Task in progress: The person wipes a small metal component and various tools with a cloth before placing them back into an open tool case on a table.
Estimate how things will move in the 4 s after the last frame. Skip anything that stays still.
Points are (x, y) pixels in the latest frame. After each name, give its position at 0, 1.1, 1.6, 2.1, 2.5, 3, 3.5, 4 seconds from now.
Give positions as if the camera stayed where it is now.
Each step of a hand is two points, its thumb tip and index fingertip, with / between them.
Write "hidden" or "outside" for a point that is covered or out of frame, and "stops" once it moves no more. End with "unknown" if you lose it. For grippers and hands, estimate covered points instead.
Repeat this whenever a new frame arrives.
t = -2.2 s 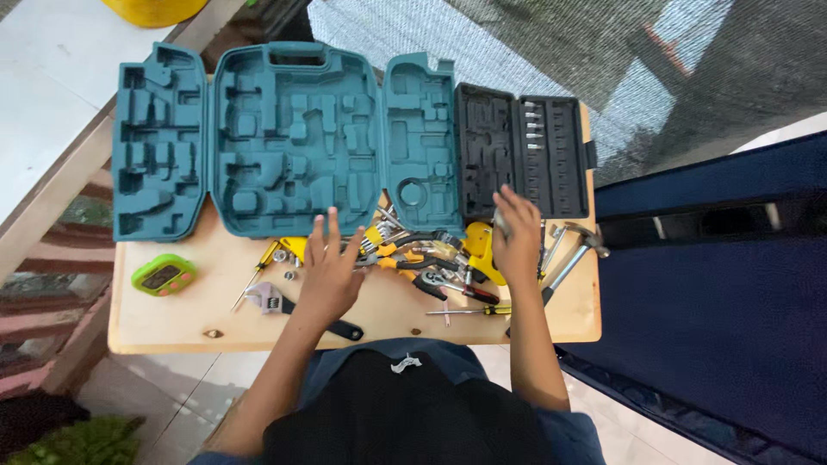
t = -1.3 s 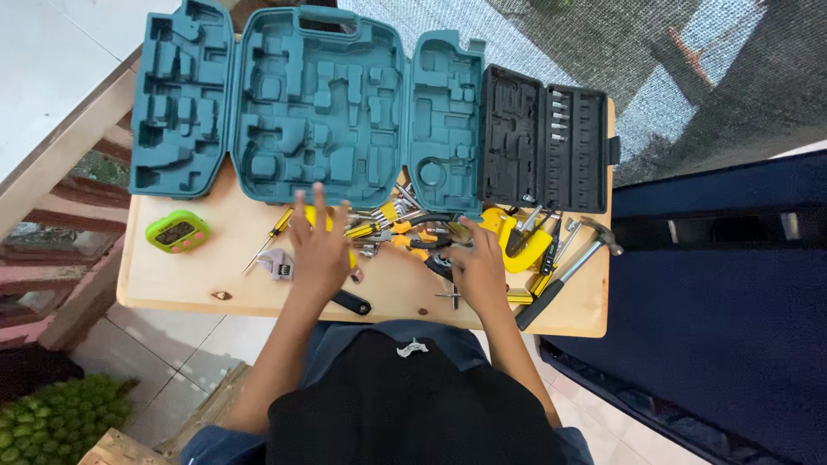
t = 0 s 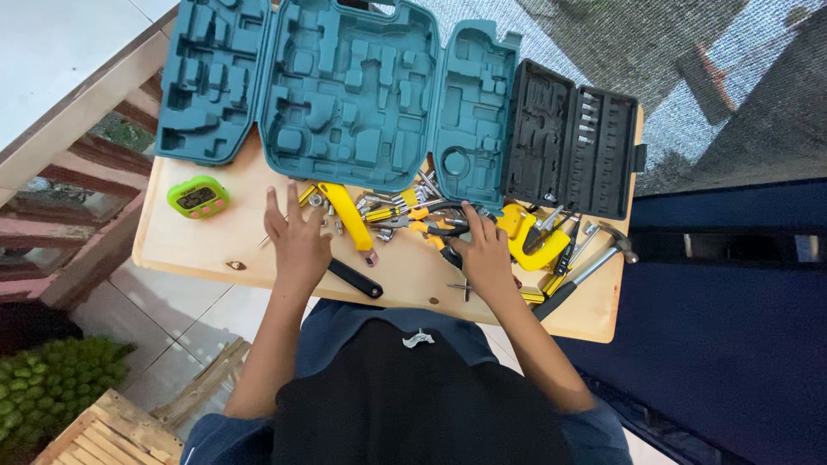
grey wiping cloth: (464, 235) (488, 246) (492, 244) (490, 250) (489, 254) (493, 255) (496, 242) (505, 221)
small silver metal socket: hidden hidden hidden hidden hidden (399, 230) (439, 222) (484, 218)
left hand: (325, 240)/(323, 211) (391, 237)/(365, 228) (387, 235)/(377, 236) (371, 241)/(367, 241) (401, 252)/(399, 244) (404, 251)/(397, 249) (436, 228)/(440, 222) (474, 221)/(480, 209)
right hand: (458, 250)/(451, 243) (481, 262)/(465, 236) (486, 258)/(471, 227) (493, 255)/(481, 229) (490, 253)/(480, 228) (493, 251)/(484, 229) (506, 237)/(503, 197) (501, 214)/(496, 206)

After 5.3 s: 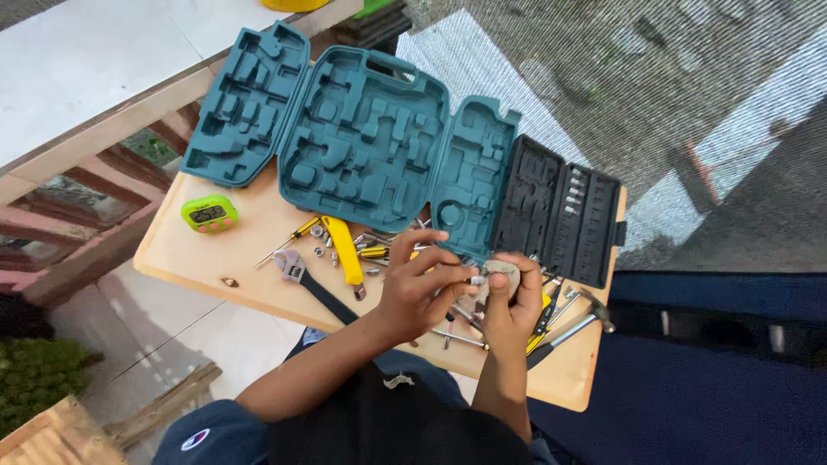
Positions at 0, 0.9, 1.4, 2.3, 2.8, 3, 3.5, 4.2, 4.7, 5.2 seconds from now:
grey wiping cloth: (498, 278) (480, 275) (470, 269) (458, 261) (498, 253) (486, 249) (475, 263) (469, 255) (473, 260) (456, 253)
small silver metal socket: (477, 280) (472, 269) (457, 266) (443, 257) (452, 246) (456, 244) (463, 251) (459, 251) (463, 256) (448, 257)
left hand: (472, 285)/(471, 272) (458, 280)/(467, 267) (447, 271)/(452, 259) (435, 260)/(440, 247) (443, 255)/(448, 239) (447, 252)/(451, 235) (454, 257)/(459, 242) (449, 258)/(458, 244) (453, 266)/(460, 258) (432, 253)/(444, 251)
right hand: (497, 276)/(502, 263) (483, 274)/(477, 263) (477, 264)/(473, 254) (461, 257)/(452, 256) (528, 246)/(515, 235) (509, 249)/(497, 219) (479, 261)/(476, 249) (470, 251)/(471, 238) (483, 256)/(482, 248) (460, 254)/(462, 241)

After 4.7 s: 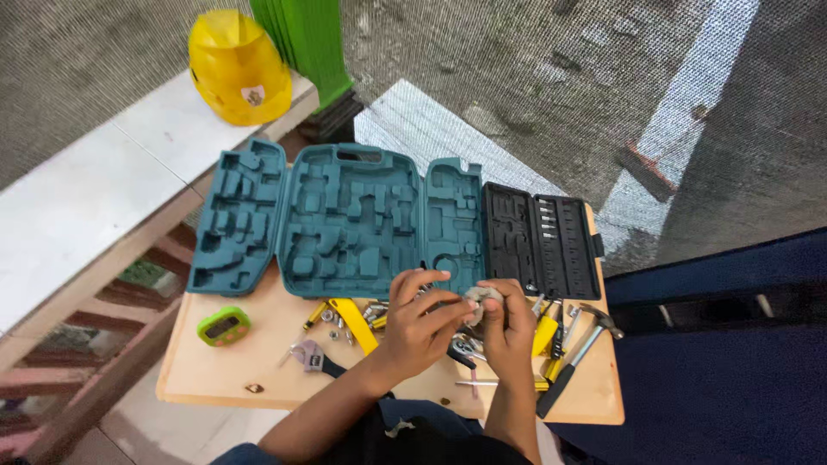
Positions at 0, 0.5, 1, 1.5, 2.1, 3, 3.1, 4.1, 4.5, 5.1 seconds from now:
grey wiping cloth: (479, 304) (464, 302) (508, 304) (474, 302) (476, 310) (477, 321) (482, 320) (530, 301) (464, 318) (476, 316)
small silver metal socket: (472, 305) (458, 309) (453, 303) (463, 310) (465, 318) (464, 325) (466, 324) (443, 297) (458, 315) (467, 321)
left hand: (466, 316)/(469, 307) (442, 309)/(453, 305) (438, 307)/(447, 301) (452, 314)/(457, 311) (462, 323)/(461, 320) (465, 333)/(458, 325) (466, 332)/(460, 325) (435, 303)/(435, 296) (453, 323)/(457, 321) (462, 328)/(464, 325)
right hand: (488, 298)/(483, 290) (468, 303)/(465, 290) (519, 298)/(515, 282) (478, 302)/(471, 293) (478, 303)/(472, 296) (478, 316)/(471, 303) (483, 315)/(476, 304) (568, 296)/(551, 272) (474, 305)/(459, 300) (481, 304)/(471, 301)

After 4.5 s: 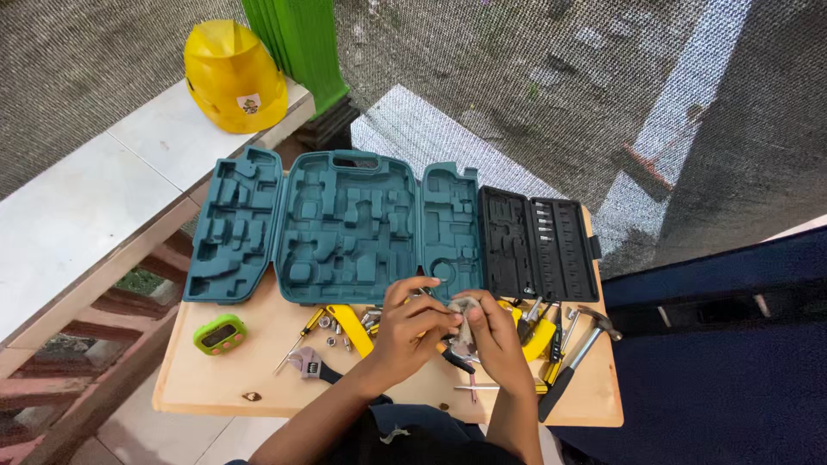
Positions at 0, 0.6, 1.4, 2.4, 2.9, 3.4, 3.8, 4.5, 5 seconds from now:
grey wiping cloth: (463, 319) (474, 317) (464, 313) (468, 310) (474, 320) (476, 321) (475, 316) (502, 308) (464, 315)
left hand: (451, 325)/(455, 322) (460, 329)/(462, 326) (446, 317)/(451, 313) (454, 319)/(458, 316) (456, 322)/(457, 320) (452, 321)/(465, 315) (464, 318)/(456, 316) (451, 318)/(447, 307) (453, 324)/(448, 313)
right hand: (472, 306)/(457, 301) (479, 305)/(469, 302) (466, 311)/(462, 291) (488, 310)/(492, 298) (482, 309)/(478, 305) (478, 315)/(470, 306) (475, 312)/(474, 302) (514, 304)/(508, 290) (470, 312)/(462, 298)

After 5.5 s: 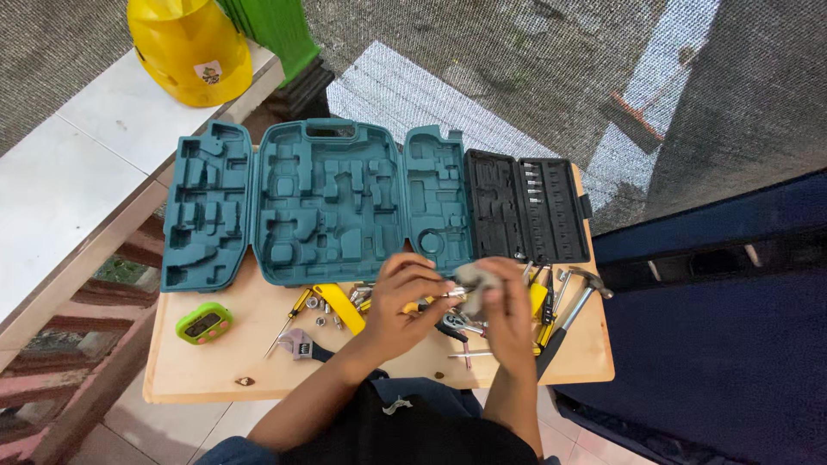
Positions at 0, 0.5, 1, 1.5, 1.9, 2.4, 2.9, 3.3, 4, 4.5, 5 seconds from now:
grey wiping cloth: (476, 287) (499, 291) (471, 292) (505, 287) (467, 289) (463, 286) (465, 284) (484, 285) (473, 281) (463, 285) (542, 285)
small silver metal socket: (456, 292) (451, 289) (457, 294) (446, 281) (455, 293) (452, 290) (451, 290) (443, 286) (451, 286) (451, 286) (430, 282)
left hand: (454, 301)/(449, 288) (448, 298)/(442, 285) (454, 305)/(446, 289) (441, 292)/(435, 278) (453, 302)/(443, 289) (450, 299)/(443, 285) (445, 296)/(442, 285) (435, 291)/(434, 285) (442, 290)/(444, 289) (443, 284)/(443, 286) (429, 289)/(418, 280)
right hand: (495, 287)/(486, 268) (507, 289)/(502, 272) (477, 291)/(471, 275) (525, 283)/(519, 261) (473, 289)/(465, 273) (486, 286)/(479, 259) (468, 283)/(464, 267) (501, 288)/(501, 263) (477, 278)/(476, 265) (467, 284)/(462, 261) (569, 281)/(561, 260)

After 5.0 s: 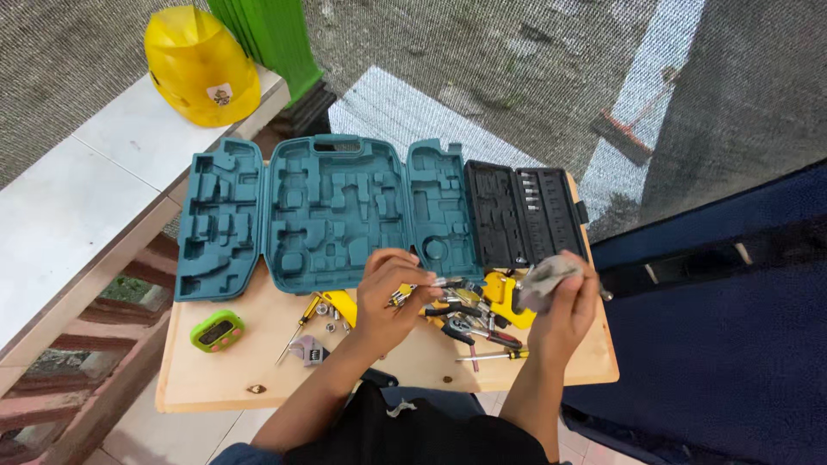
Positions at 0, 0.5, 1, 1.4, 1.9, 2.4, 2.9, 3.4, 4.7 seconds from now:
grey wiping cloth: (544, 282) (472, 299) (475, 309) (492, 308) (481, 316) (467, 300) (521, 282) (460, 296) (467, 297)
small silver metal socket: (438, 282) (450, 296) (453, 303) (453, 307) (442, 293) (451, 299) (442, 291) (447, 300) (450, 298)
left hand: (437, 289)/(427, 280) (446, 298)/(439, 294) (452, 307)/(440, 299) (450, 310)/(439, 303) (440, 295)/(426, 291) (452, 306)/(439, 301) (439, 294)/(429, 294) (438, 300)/(435, 309) (439, 296)/(428, 305)
right hand: (570, 276)/(561, 257) (473, 293)/(465, 279) (483, 303)/(471, 289) (506, 297)/(492, 285) (496, 309)/(477, 302) (464, 296)/(458, 282) (542, 277)/(544, 252) (461, 294)/(454, 278) (466, 295)/(461, 277)

